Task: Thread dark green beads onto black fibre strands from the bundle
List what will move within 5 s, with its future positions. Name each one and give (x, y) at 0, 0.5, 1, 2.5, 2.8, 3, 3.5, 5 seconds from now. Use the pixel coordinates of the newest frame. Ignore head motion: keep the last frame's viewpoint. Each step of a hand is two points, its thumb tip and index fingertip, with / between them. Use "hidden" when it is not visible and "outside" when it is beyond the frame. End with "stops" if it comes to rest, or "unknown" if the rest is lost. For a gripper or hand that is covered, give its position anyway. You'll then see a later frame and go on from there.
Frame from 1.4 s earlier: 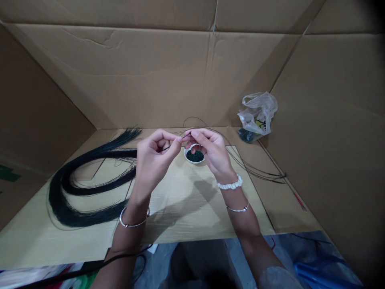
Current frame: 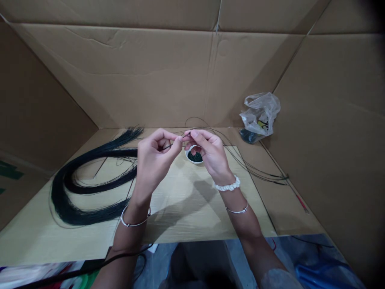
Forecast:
thin bunch of black fibre strands: (183, 137) (184, 136) (185, 135) (191, 134) (190, 133) (189, 133) (189, 135) (190, 140)
dark green bead: hidden hidden hidden hidden hidden (194, 145) (202, 130) (208, 133)
right hand: (192, 130)/(185, 135) (187, 132)/(181, 135) (189, 131)/(186, 136) (194, 149)/(194, 153) unknown

